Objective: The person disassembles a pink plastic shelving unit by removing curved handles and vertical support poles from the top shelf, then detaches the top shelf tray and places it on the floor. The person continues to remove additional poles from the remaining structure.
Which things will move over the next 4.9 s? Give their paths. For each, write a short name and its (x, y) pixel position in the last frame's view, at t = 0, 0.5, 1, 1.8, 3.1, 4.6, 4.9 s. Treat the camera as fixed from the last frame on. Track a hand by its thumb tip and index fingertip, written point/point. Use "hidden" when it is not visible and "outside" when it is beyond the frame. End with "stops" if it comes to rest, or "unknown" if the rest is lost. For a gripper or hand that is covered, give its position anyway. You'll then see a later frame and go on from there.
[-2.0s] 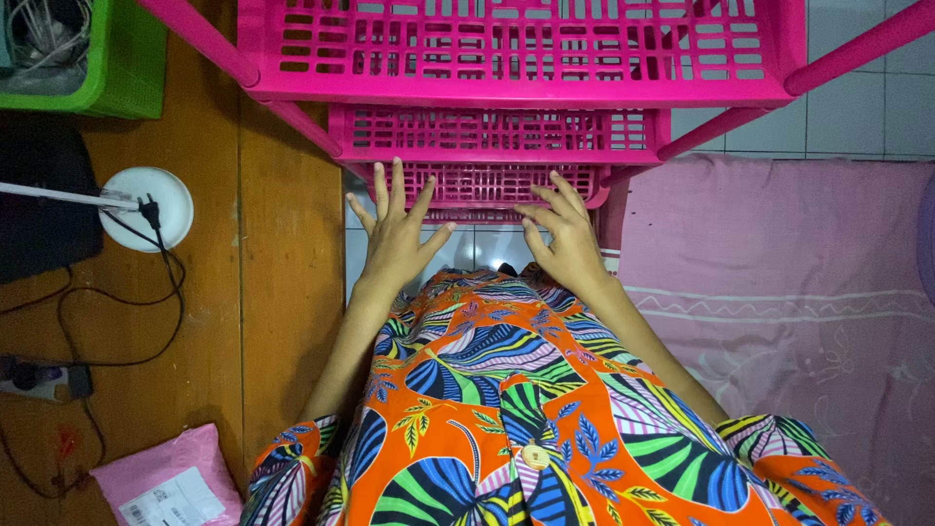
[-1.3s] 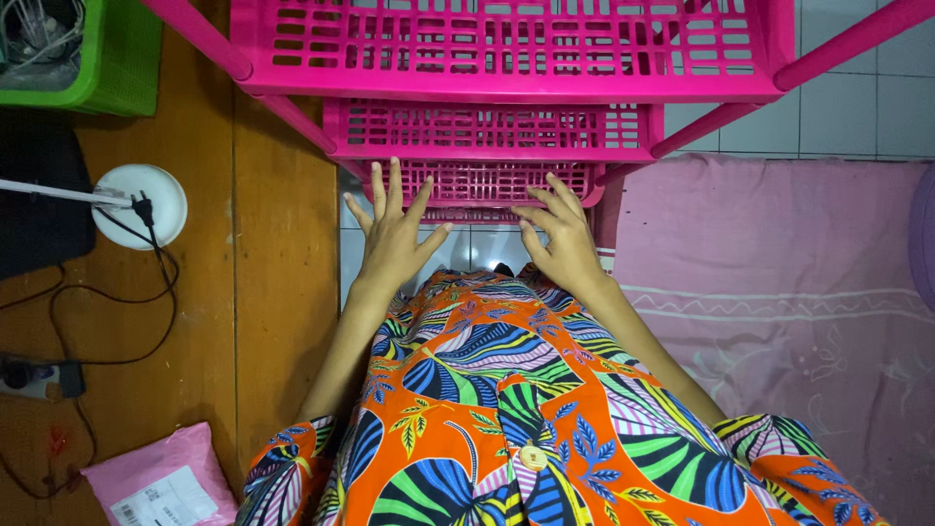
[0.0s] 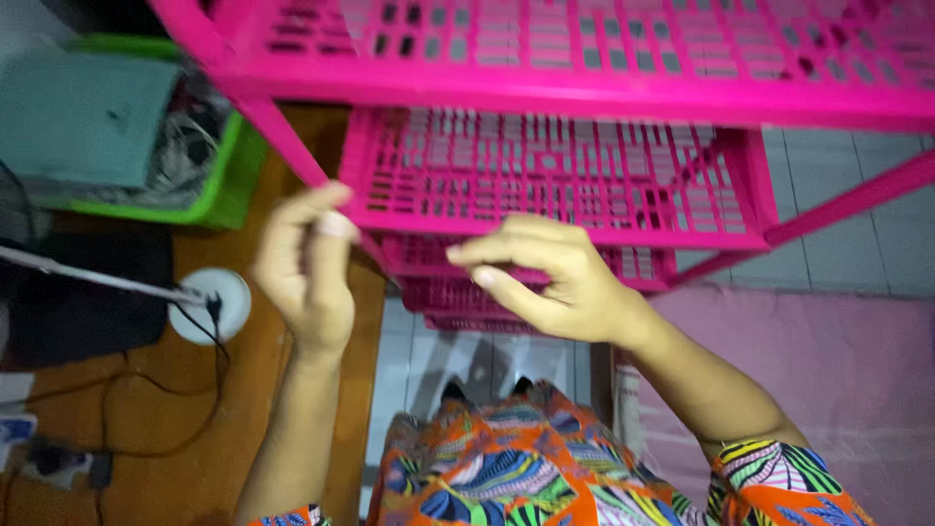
pink curved handle: (184, 23) (184, 23) outside outside outside outside outside
left hand: (334, 218)/(338, 197) (211, 22)/outside (174, 23)/outside outside outside outside outside/(51, 140)
right hand: (482, 274)/(460, 255) (156, 48)/outside outside outside outside outside (172, 136)/outside

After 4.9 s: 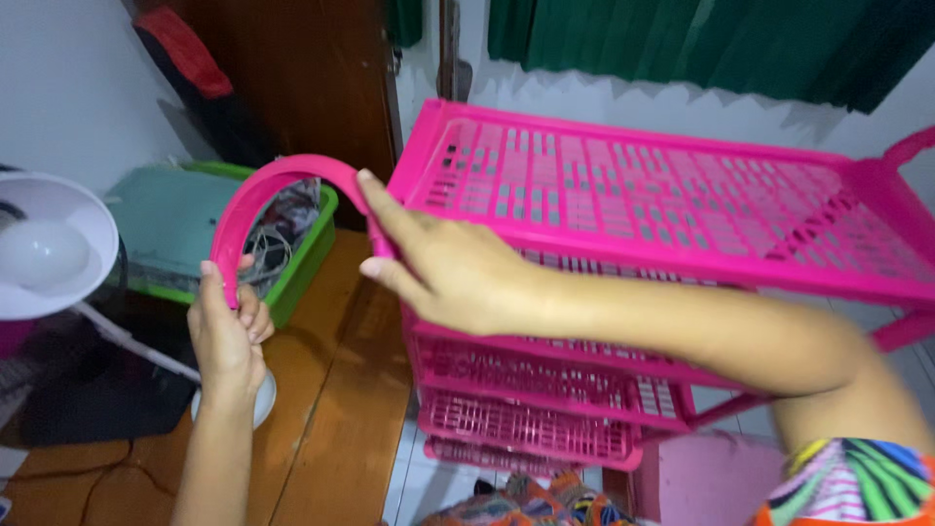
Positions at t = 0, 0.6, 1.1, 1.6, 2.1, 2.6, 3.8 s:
pink curved handle: (267, 177) (296, 413) (292, 471) (286, 476) (215, 518) hidden hidden
pink curved handle: (912, 146) (912, 146) (912, 146) (912, 146) (912, 146) (912, 146) outside
left hand: (204, 266)/(251, 263) (298, 479)/(305, 490) outside (312, 521)/outside (337, 398)/(326, 353) (566, 323)/(565, 260) outside
right hand: (372, 268)/(374, 169) (344, 395)/(334, 364) (380, 454)/(361, 415) (371, 460)/(345, 423) (356, 428)/(319, 398) (584, 330)/(561, 292) outside

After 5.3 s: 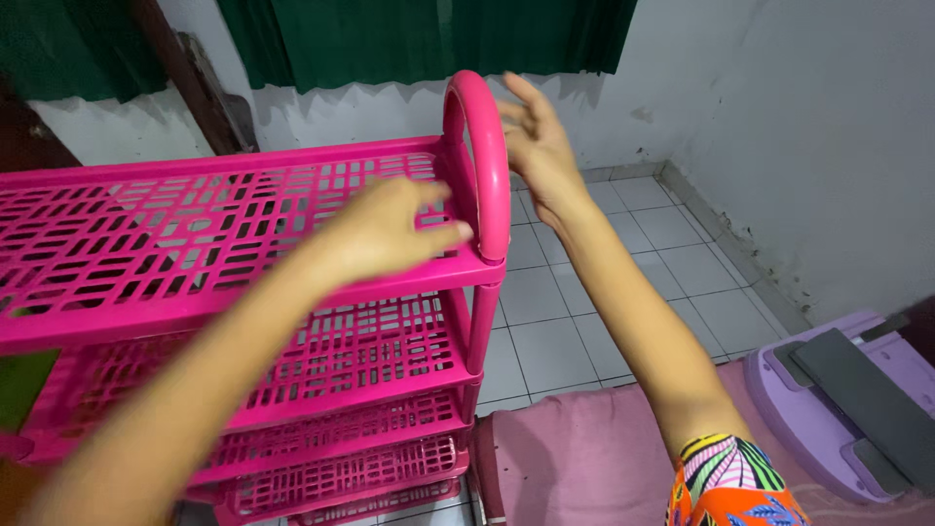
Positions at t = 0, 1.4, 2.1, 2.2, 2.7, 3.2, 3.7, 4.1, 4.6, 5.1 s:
pink curved handle: (482, 117) (500, 124) (486, 95) (434, 95) (313, 125) outside outside outside outside outside
left hand: (462, 237)/(450, 202) (462, 161)/(463, 151) (516, 220)/(513, 194) (476, 204)/(479, 179) (166, 200)/(215, 199) outside outside outside outside outside
right hand: (496, 122)/(504, 84) (460, 120)/(457, 107) (465, 111)/(469, 69) (467, 109)/(466, 73) (450, 230)/(445, 175) (145, 397)/(117, 341) outside outside outside outside

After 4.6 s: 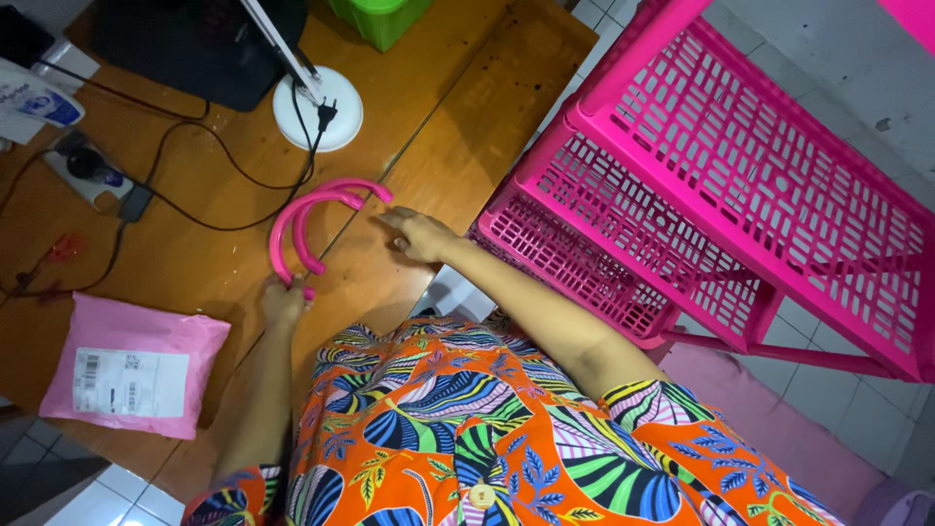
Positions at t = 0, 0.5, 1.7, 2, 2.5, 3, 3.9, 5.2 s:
left hand: (300, 273)/(297, 279) (345, 235)/(327, 218) outside outside outside outside outside outside
right hand: (400, 244)/(374, 215) (381, 240)/(352, 208) (692, 14)/outside outside outside outside outside outside

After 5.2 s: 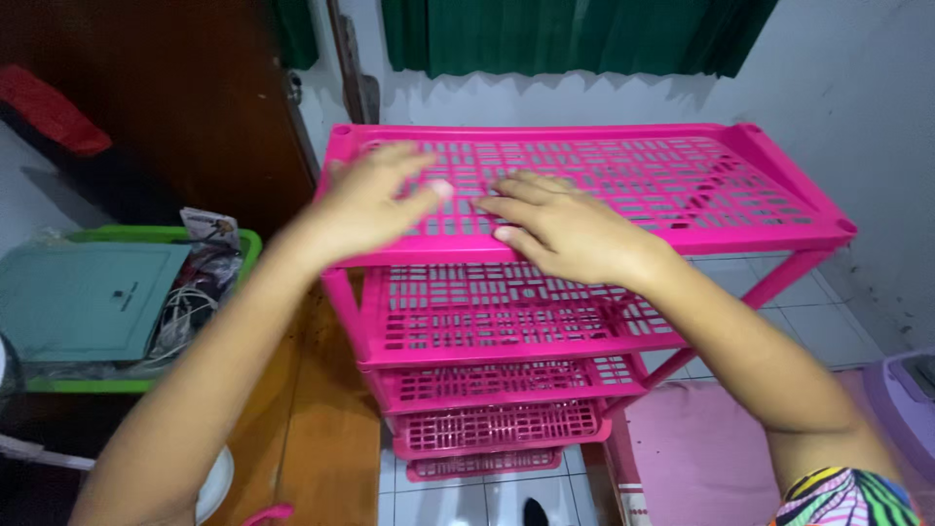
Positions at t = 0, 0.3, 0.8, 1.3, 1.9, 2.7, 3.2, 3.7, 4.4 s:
pink slotted shelf tray: (562, 186) (562, 186) (562, 186) (562, 186) (593, 192) (478, 198) (525, 197) (530, 196) (505, 200)
left hand: (445, 195)/(432, 156) (608, 300)/(591, 214) (724, 287)/(744, 201) (746, 274)/(783, 213) (822, 300)/(820, 208) (745, 161)/(701, 128) (777, 174)/(779, 130) (821, 175)/(749, 107) (655, 312)/(689, 209)
right hand: (497, 235)/(476, 198) (611, 267)/(599, 222) (822, 229)/(850, 179) (824, 269)/(767, 257) (847, 255)/(768, 259) (700, 176)/(680, 168) (705, 181)/(686, 157) (704, 173)/(684, 157) (742, 175)/(712, 165)

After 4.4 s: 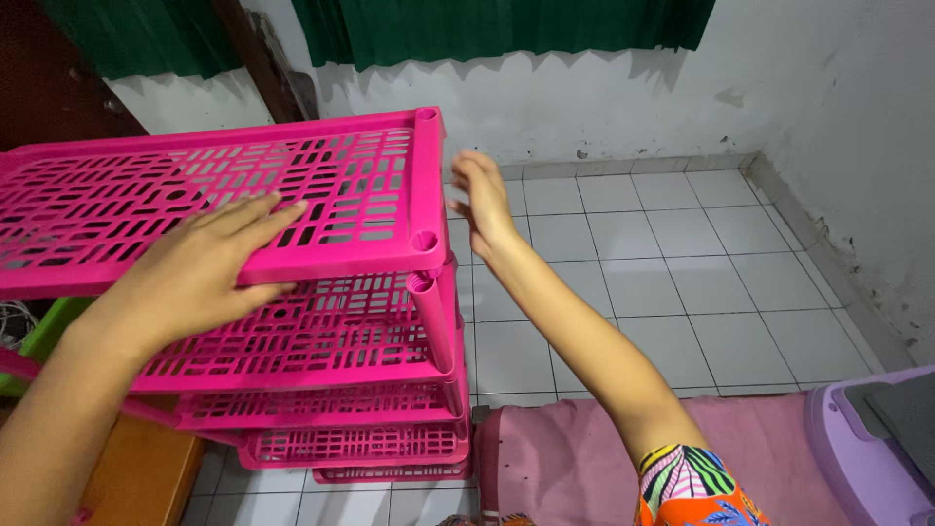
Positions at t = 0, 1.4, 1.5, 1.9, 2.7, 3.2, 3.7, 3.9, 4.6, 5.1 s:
pink slotted shelf tray: (178, 196) (186, 173) (187, 172) (232, 159) (238, 162) (256, 160) (339, 172) (433, 202) (868, 365) (850, 515)
left hand: (285, 292)/(305, 198) (143, 266)/(79, 190) (86, 261)/outside outside outside outside/(17, 203) (95, 155)/(135, 158) (227, 158)/(249, 162) (605, 228)/(618, 235) (654, 363)/(654, 373)
right hand: (465, 162)/(463, 154) (439, 154)/(423, 148) (446, 159)/(428, 151) (483, 143)/(463, 144) (497, 148)/(470, 149) (535, 164)/(507, 148) (705, 247)/(648, 212) (812, 343)/(764, 290) outside outside

